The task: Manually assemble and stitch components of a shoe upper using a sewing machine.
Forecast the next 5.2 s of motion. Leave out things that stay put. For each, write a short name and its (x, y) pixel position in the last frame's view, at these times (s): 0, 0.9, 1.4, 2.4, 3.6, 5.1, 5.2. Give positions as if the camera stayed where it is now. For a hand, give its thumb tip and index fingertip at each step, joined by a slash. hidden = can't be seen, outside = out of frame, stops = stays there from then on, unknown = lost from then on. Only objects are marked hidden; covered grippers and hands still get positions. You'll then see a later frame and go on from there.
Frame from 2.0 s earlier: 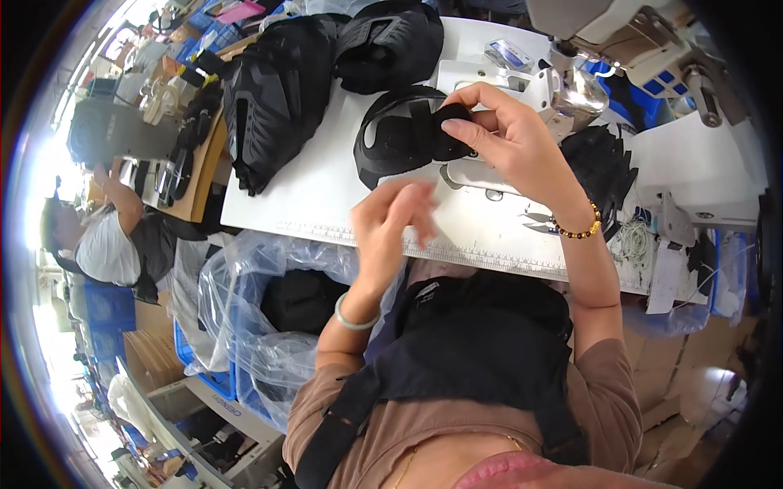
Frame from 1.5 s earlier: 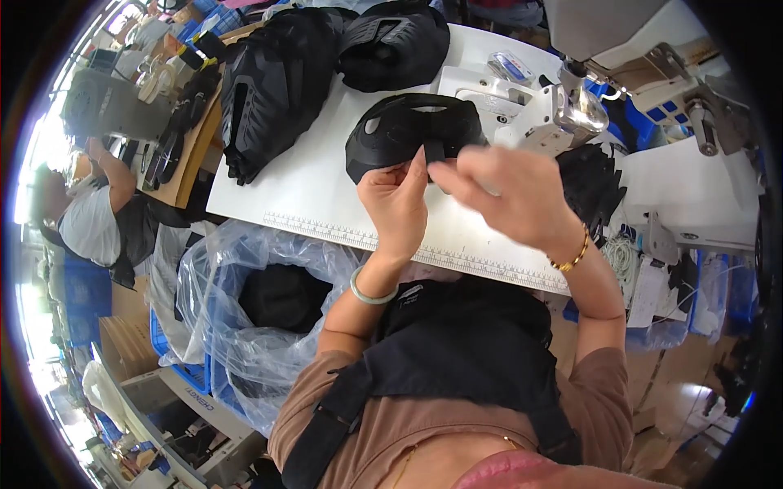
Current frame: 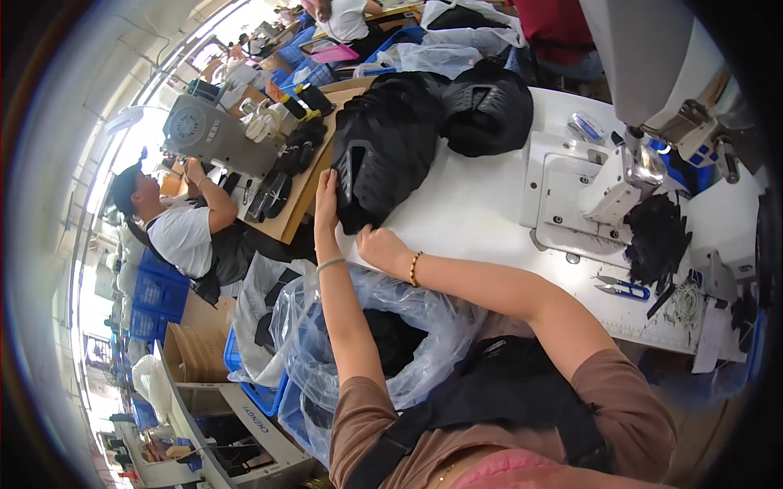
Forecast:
black shoe upper: (487, 110) (491, 103) (516, 175) (614, 183) (596, 184) stops
black webbing strip: hidden hidden hidden hidden (678, 217) (652, 263) (650, 266)
left hand: (331, 172)/(337, 171) (501, 116)/(476, 103) (511, 177)/(517, 175) (602, 135)/(604, 145) (632, 252)/(633, 242) (632, 242)/(656, 234) (637, 249)/(656, 241)
right hand: (369, 245)/(368, 236) (541, 258)/(528, 243) (539, 255)/(535, 229) (627, 188)/(618, 193) (687, 206)/(685, 203) (660, 253)/(652, 253) (658, 261)/(652, 258)

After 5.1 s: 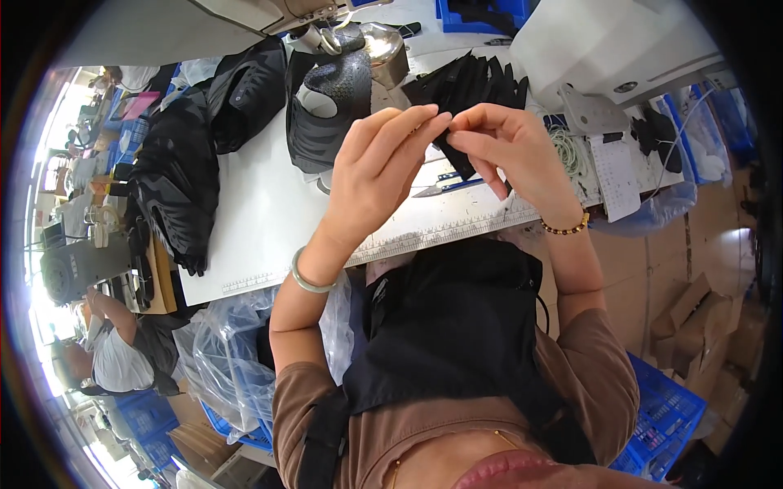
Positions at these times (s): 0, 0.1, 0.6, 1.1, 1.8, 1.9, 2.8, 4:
black webbing strip: (453, 149) (450, 154) (435, 151) (416, 152) (408, 152) (409, 148) (348, 90) (348, 84)
left hand: (412, 140)/(431, 115) (423, 145)/(439, 123) (427, 151)/(430, 132) (406, 149)/(407, 136) (380, 160)/(389, 156) (381, 156)/(390, 152) (314, 72)/(323, 78) (329, 75)/(327, 95)
right hand: (457, 133)/(450, 137) (456, 145)/(450, 143) (442, 144)/(450, 131) (420, 144)/(428, 125) (412, 168)/(399, 131) (415, 171)/(401, 139) (376, 102)/(395, 89) (375, 113)/(357, 76)

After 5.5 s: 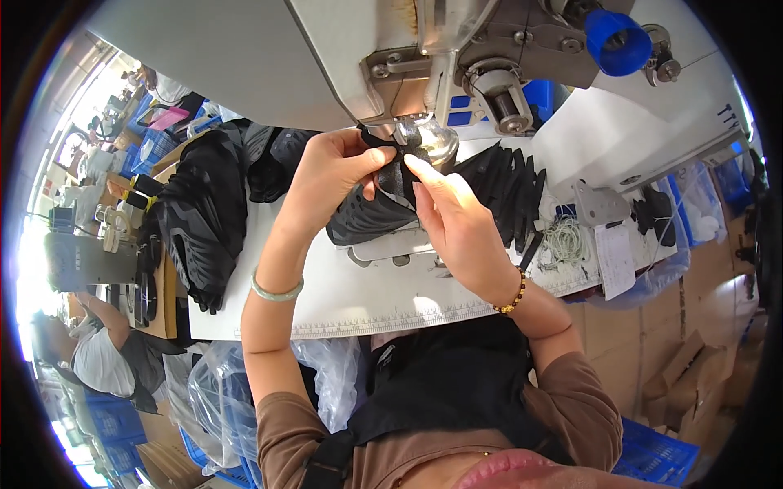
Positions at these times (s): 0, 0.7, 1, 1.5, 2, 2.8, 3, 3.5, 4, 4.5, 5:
black shoe upper: (377, 196) (378, 198) (379, 199) (381, 201) (383, 205) (313, 240) (310, 248) (317, 243) (315, 253) (192, 265) (206, 237)
black webbing strip: (405, 169) (404, 169) (411, 162) (413, 163) (412, 163) (317, 233) (311, 247) (333, 270) (350, 273) hidden hidden
left hand: (390, 148)/(391, 154) (390, 143)/(395, 142) (389, 143)/(390, 141) (386, 131)/(386, 135) (385, 139)/(388, 142) (238, 291)/(253, 284) (323, 281)/(339, 270) (325, 267)/(327, 258) (332, 279)/(338, 262) (173, 301)/(176, 298) (157, 231)/(154, 230)
right hand: (420, 196)/(413, 163) (421, 192)/(416, 157) (420, 191)/(431, 165) (428, 182)/(451, 176) (428, 193)/(449, 184) (337, 227)/(338, 213) (331, 237)/(331, 223) (364, 282)/(331, 284) (351, 279)/(342, 258) (250, 329)/(235, 322) (240, 326)/(232, 316)

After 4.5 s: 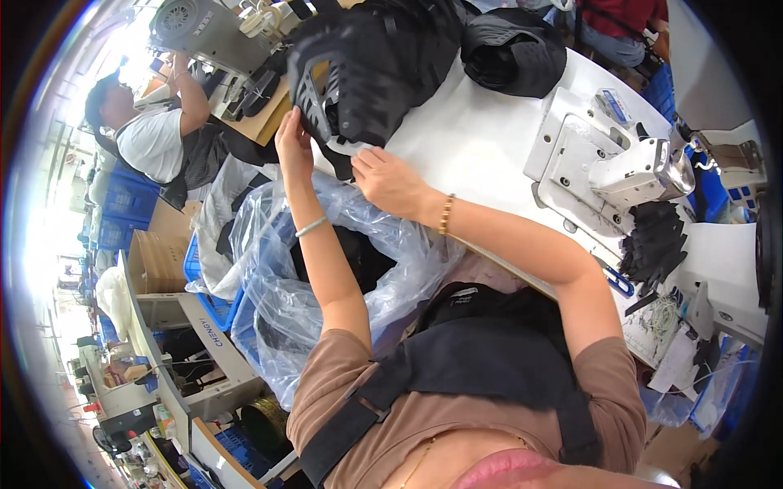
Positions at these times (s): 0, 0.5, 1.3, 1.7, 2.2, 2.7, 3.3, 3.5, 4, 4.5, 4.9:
black shoe upper: (349, 86) (383, 72) (390, 66) stops
black shoe upper: (514, 53) (514, 53) (525, 32) (549, 160) (627, 169) (621, 169) (610, 150) (611, 165) (605, 163) stops
left hand: (302, 105)/(307, 105) (337, 32)/(332, 30) (527, 65)/(515, 61) (541, 135)/(555, 141) (641, 117)/(630, 122) (622, 142)/(616, 139) (587, 174)/(601, 166) (587, 186)/(607, 179) (636, 227)/(637, 214) (641, 226)/(629, 222) (644, 227)/(638, 239)
right hand: (374, 182)/(363, 165) (359, 173)/(357, 158) (548, 201)/(546, 180) (546, 222)/(528, 218) (651, 191)/(634, 189) (642, 204)/(634, 197) (644, 200)/(642, 184) (641, 208)/(638, 200) (659, 225)/(659, 210) (657, 228)/(658, 220) (656, 235)/(645, 230)

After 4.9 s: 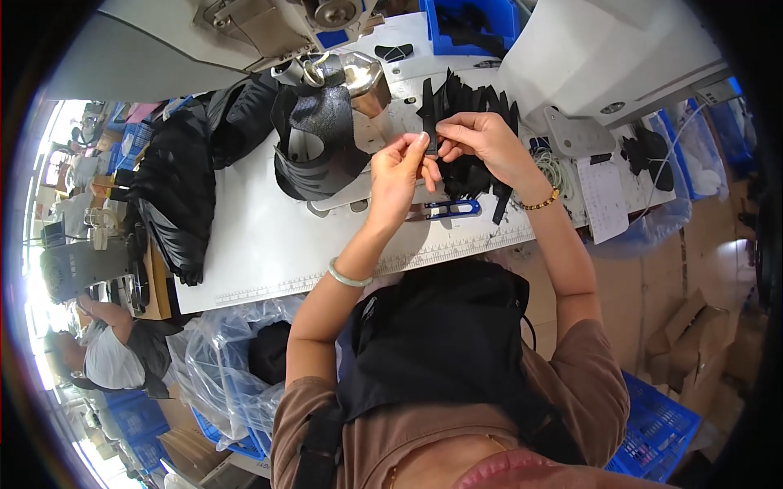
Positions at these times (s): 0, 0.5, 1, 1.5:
black webbing strip: (429, 120) (420, 139) (441, 169) (418, 170)
left hand: (423, 135)/(434, 147) (418, 150)/(421, 168) (424, 168)/(435, 147) (414, 170)/(417, 148)
right hand: (444, 126)/(435, 132) (454, 123)/(448, 129) (454, 166)/(449, 167) (427, 167)/(428, 161)

